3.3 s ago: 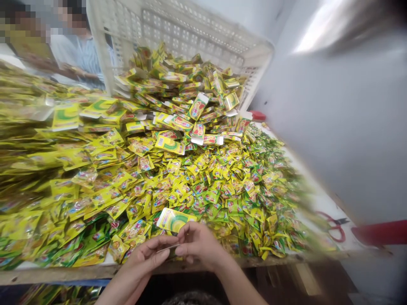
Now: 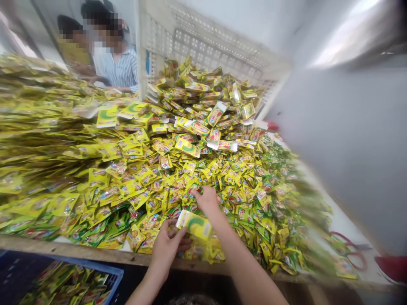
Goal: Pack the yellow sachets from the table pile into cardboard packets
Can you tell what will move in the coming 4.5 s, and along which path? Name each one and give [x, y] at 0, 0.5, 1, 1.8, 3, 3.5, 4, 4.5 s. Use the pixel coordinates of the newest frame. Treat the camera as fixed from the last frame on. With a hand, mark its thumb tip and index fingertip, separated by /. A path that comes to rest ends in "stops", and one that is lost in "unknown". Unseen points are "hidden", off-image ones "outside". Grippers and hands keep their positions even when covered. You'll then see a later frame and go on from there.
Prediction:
yellow cardboard packet: [194, 225] [187, 229] [204, 224] [193, 235] [194, 238] [202, 239] [205, 241] [202, 237]
green and yellow sachet: hidden hidden [210, 214] [195, 226] hidden hidden hidden hidden
left hand: [190, 224]/[181, 222] [191, 234]/[184, 235] [206, 228]/[201, 208] [199, 236]/[199, 223] [196, 243]/[198, 228] [195, 233]/[202, 226] [199, 234]/[202, 227] [197, 227]/[199, 222]
right hand: [194, 191]/[201, 189] [201, 194]/[204, 195] [210, 215]/[208, 211] [199, 226]/[198, 226] [192, 243]/[193, 242] [207, 233]/[207, 232] [204, 236]/[204, 233] [204, 229]/[203, 226]

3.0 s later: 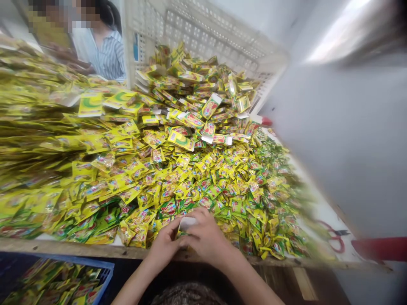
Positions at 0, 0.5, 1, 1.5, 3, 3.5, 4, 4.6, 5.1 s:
yellow cardboard packet: [187, 230] [193, 233] [195, 234] [192, 231] hidden hidden hidden hidden hidden
yellow cardboard packet: [91, 104] [91, 104] [91, 104] [91, 104] [91, 104] [74, 100] [173, 215] [190, 233] [192, 232]
green and yellow sachet: hidden hidden hidden hidden [183, 189] [195, 191] [212, 194] [194, 214] hidden
left hand: [190, 235]/[191, 221] [188, 226]/[195, 219] [193, 226]/[195, 220] [191, 219]/[193, 215] [65, 218]/[65, 214] [92, 112]/[82, 104] [162, 201]/[166, 204] [191, 219]/[190, 224] [192, 233]/[198, 218]
right hand: [185, 235]/[186, 235] [200, 225]/[201, 224] [197, 228]/[197, 225] [197, 221]/[196, 219] [178, 191]/[182, 185] [179, 208]/[181, 206] [208, 199]/[207, 194] [197, 220]/[195, 214] [199, 231]/[194, 220]

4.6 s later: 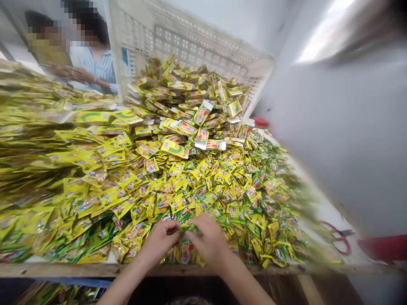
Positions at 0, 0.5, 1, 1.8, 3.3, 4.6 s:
green and yellow sachet: hidden hidden hidden hidden [180, 205] [193, 217]
left hand: [185, 231]/[185, 237] [185, 247]/[192, 230] [190, 248]/[193, 235] [184, 236]/[186, 229] [131, 244]/[133, 239] [187, 221]/[186, 220]
right hand: [191, 233]/[188, 226] [194, 244]/[188, 233] [183, 255]/[181, 246] [192, 234]/[188, 232] [182, 204]/[182, 200] [192, 223]/[195, 209]

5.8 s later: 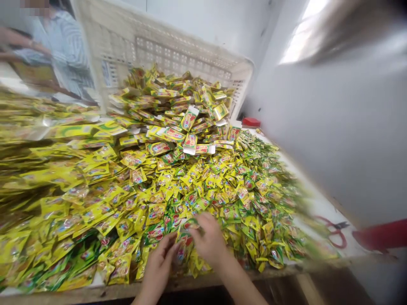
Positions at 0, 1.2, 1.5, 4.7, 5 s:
yellow cardboard packet: [182, 246] [173, 260] [175, 258] hidden hidden
yellow cardboard packet: hidden hidden hidden [153, 163] [178, 243]
green and yellow sachet: hidden hidden hidden [199, 230] [183, 218]
left hand: [180, 244]/[181, 235] [167, 250]/[171, 239] [171, 250]/[174, 244] [152, 171]/[149, 173] [184, 238]/[185, 232]
right hand: [194, 227]/[191, 223] [175, 246]/[173, 242] [175, 247]/[177, 246] [198, 229]/[198, 227] [187, 220]/[186, 217]

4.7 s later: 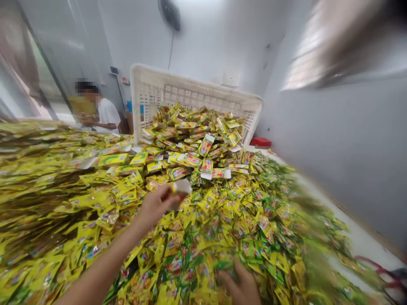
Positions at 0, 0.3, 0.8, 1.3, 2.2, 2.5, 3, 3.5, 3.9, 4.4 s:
yellow cardboard packet: [177, 189] [201, 281] [200, 301] [202, 293] [202, 301] [202, 303] hidden hidden hidden hidden
green and yellow sachet: [224, 265] [207, 250] [199, 277] hidden hidden hidden hidden hidden hidden hidden
green and yellow sachet: hidden hidden hidden hidden hidden hidden hidden [176, 244] [179, 242] [203, 244]
left hand: [177, 196]/[174, 198] [207, 275]/[207, 267] [205, 297]/[208, 280] [207, 302]/[208, 284] [198, 289]/[202, 281] outside/[204, 291] unknown
right hand: [223, 265]/[222, 261] [210, 253]/[210, 248] [204, 282]/[200, 272] [197, 304]/[202, 301] [203, 287]/[205, 285] [211, 298]/[204, 292] [223, 231]/[212, 221] [179, 249]/[182, 242] [180, 248]/[184, 240] [202, 248]/[204, 245]

